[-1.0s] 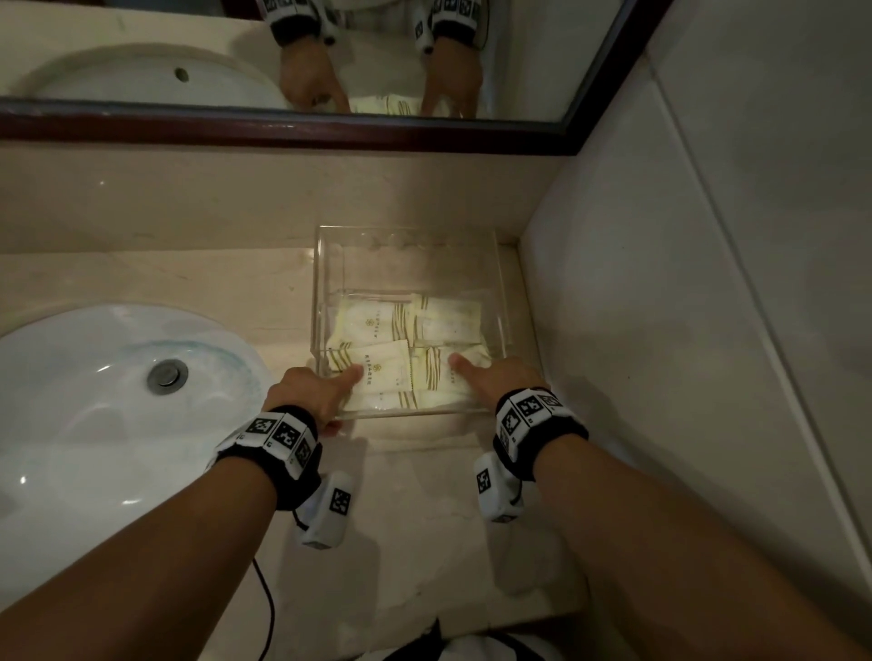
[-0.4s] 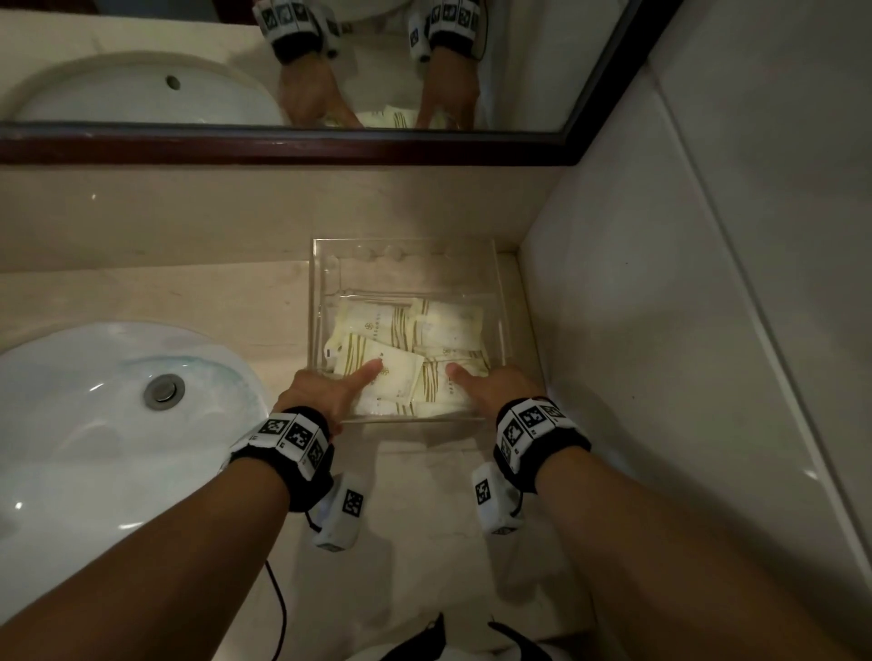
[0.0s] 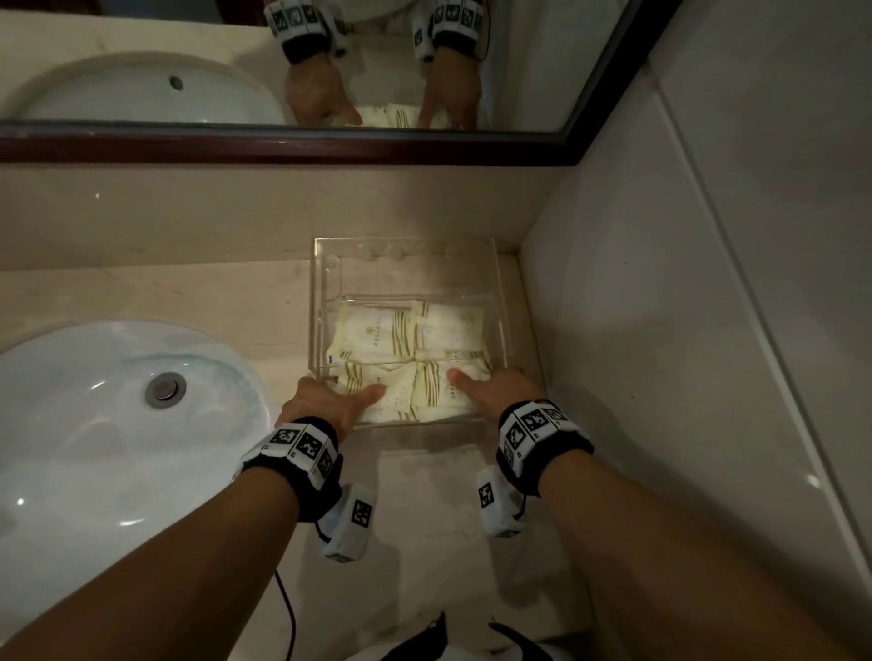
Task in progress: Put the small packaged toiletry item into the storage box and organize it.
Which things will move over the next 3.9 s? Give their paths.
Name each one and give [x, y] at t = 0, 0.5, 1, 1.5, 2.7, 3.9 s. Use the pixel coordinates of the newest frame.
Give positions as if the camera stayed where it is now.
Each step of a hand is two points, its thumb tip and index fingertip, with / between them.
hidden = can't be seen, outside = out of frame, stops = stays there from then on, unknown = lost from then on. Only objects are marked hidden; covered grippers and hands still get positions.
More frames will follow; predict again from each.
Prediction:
clear acrylic storage box drawer: [409, 365] [409, 365] [408, 359] [409, 354] [408, 341] [407, 307]
cream toiletry packet with gold stripes: [379, 387] [376, 391] [381, 379] [380, 370] [368, 338] [368, 338]
cream toiletry packet with gold stripes: [450, 386] [453, 392] [453, 380] [450, 365] [443, 330] [443, 330]
left hand: [389, 381]/[327, 393] [373, 380]/[327, 399] [359, 360]/[328, 396] [358, 347]/[326, 393] [372, 387]/[329, 388] [358, 375]/[349, 383]
right hand: [447, 370]/[503, 382] [443, 371]/[496, 383] [450, 361]/[504, 374] [453, 349]/[500, 366] [452, 380]/[496, 376] [461, 363]/[494, 369]

